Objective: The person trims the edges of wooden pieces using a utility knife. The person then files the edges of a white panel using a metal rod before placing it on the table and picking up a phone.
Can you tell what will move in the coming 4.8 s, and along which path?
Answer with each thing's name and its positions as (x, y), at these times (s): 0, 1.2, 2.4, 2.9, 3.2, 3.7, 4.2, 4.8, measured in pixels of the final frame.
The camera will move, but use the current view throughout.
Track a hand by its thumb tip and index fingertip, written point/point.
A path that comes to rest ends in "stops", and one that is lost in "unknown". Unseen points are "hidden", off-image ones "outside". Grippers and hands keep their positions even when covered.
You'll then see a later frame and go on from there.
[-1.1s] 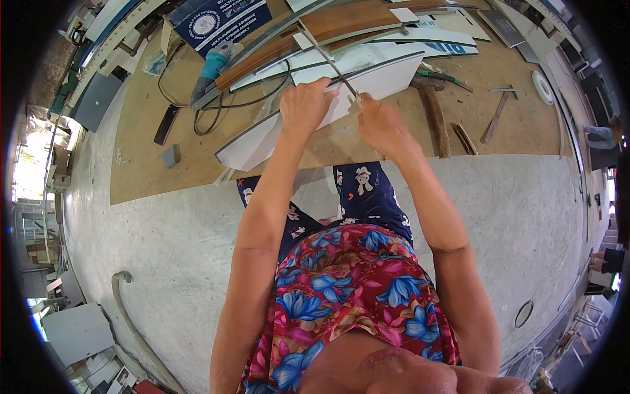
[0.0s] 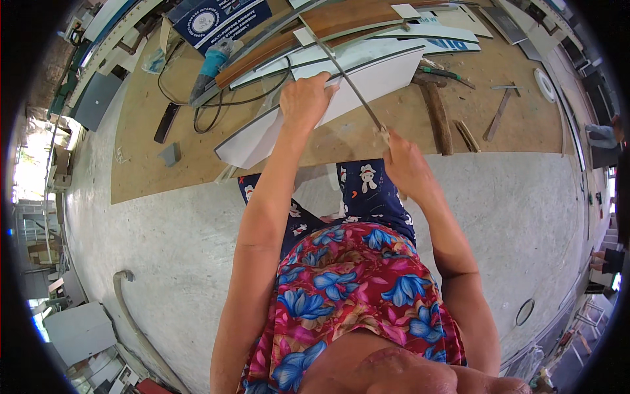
white panel: (333, 98) (332, 97) (327, 102) (320, 95) (317, 92) (322, 98) (315, 101) (315, 101)
long metal file with wooden handle: (352, 89) (352, 90) (342, 77) (351, 92) (379, 89) (377, 91) (383, 75) (382, 56)
left hand: (337, 91)/(325, 83) (336, 89)/(325, 82) (334, 90)/(323, 83) (327, 78)/(311, 69) (318, 76)/(305, 64) (315, 86)/(304, 73) (318, 79)/(311, 78) (205, 170)/(206, 174)
right hand: (388, 150)/(387, 136) (379, 149)/(379, 133) (370, 127)/(368, 115) (379, 157)/(380, 138) (389, 146)/(390, 128) (384, 140)/(388, 123) (378, 115)/(394, 96) (380, 107)/(396, 77)

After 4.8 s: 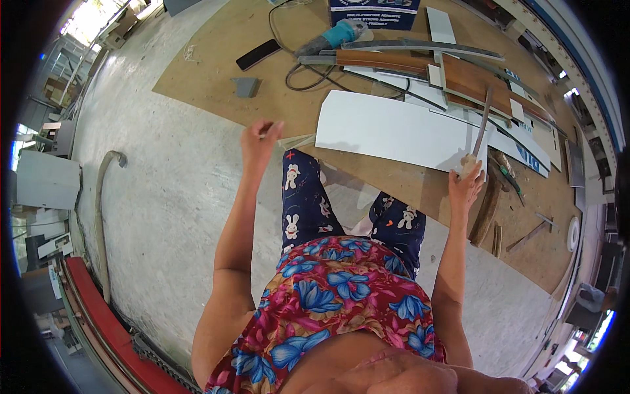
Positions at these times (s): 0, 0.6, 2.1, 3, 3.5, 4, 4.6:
black phone: hidden hidden hidden hidden (219, 248) (329, 154) (475, 264)
left hand: (280, 125)/(277, 130) (249, 214)/(250, 214) (286, 266)/(282, 254) (268, 277)/(267, 266) (209, 242)/(214, 241) (299, 143)/(305, 122) (386, 302)/(279, 88)
right hand: (452, 173)/(479, 160) (457, 188)/(470, 172) (326, 222)/(320, 209) (317, 232)/(312, 222) (321, 224)/(314, 206) (334, 234)/(369, 159) (541, 341)/(573, 174)

